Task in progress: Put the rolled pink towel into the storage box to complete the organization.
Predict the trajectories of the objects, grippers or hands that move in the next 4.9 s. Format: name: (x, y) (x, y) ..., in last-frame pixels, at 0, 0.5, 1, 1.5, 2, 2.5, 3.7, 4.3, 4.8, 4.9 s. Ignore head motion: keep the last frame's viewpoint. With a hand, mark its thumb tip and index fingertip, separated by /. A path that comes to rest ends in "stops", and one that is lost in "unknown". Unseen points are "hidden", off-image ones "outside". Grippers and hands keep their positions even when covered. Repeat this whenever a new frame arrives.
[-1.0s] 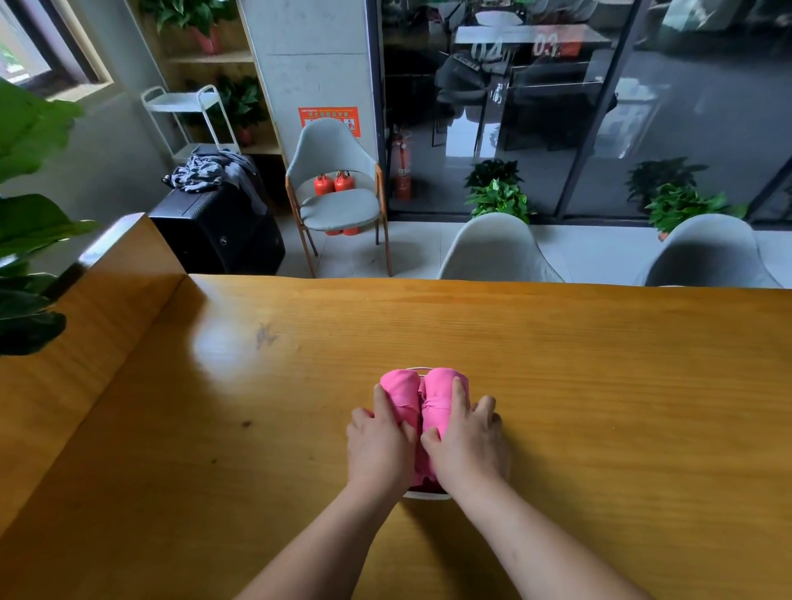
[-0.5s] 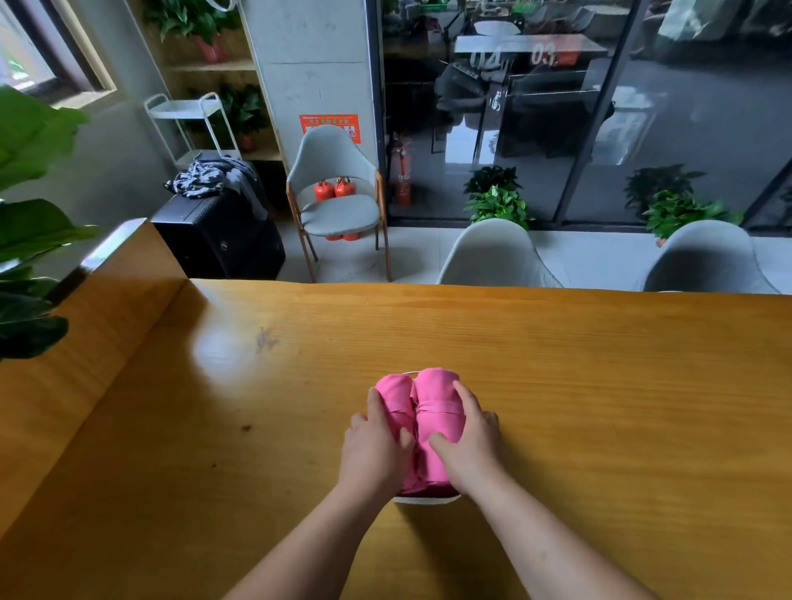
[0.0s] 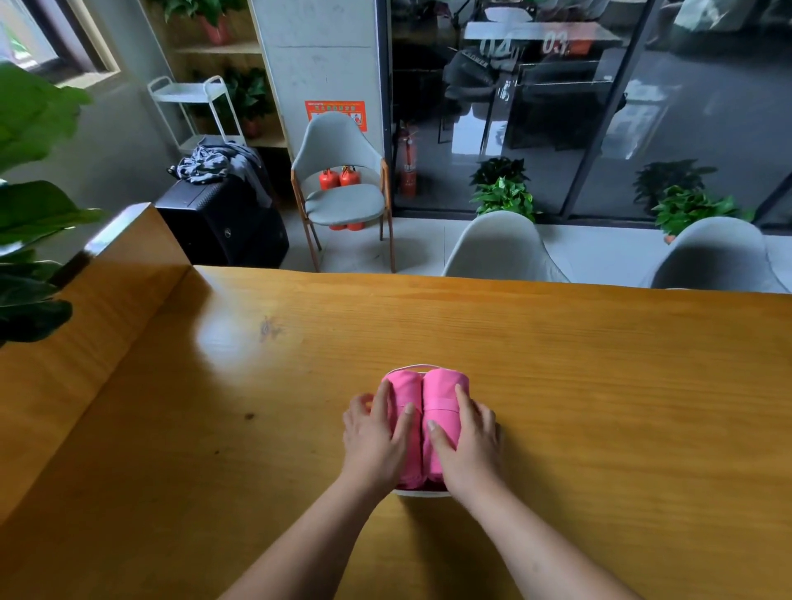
rolled pink towel: (406, 423) (409, 424) (409, 423) (401, 420) (402, 419) (406, 424) (401, 422) (375, 411) (287, 378) (278, 371)
rolled pink towel: (443, 421) (441, 422) (440, 421) (444, 419) (445, 419) (443, 422) (445, 421) (415, 409) (326, 374) (316, 367)
white storage box: (423, 491) (423, 491) (423, 491) (423, 491) (423, 491) (423, 491) (426, 486) (399, 472) (314, 434) (304, 426)
left hand: (410, 405)/(384, 375) (409, 405)/(389, 375) (403, 389)/(392, 370) (421, 467)/(383, 394) (420, 477)/(397, 400) (429, 468)/(420, 362) (386, 405)/(400, 418) (360, 394)/(376, 406) (288, 354)/(292, 376) (277, 349)/(281, 370)
right hand: (432, 421)/(465, 383) (433, 424)/(459, 382) (443, 398)/(456, 369) (441, 442)/(465, 391) (433, 478)/(452, 389) (435, 473)/(426, 363) (460, 400)/(469, 402) (427, 393)/(442, 390) (323, 353)/(348, 357) (311, 346)/(338, 352)

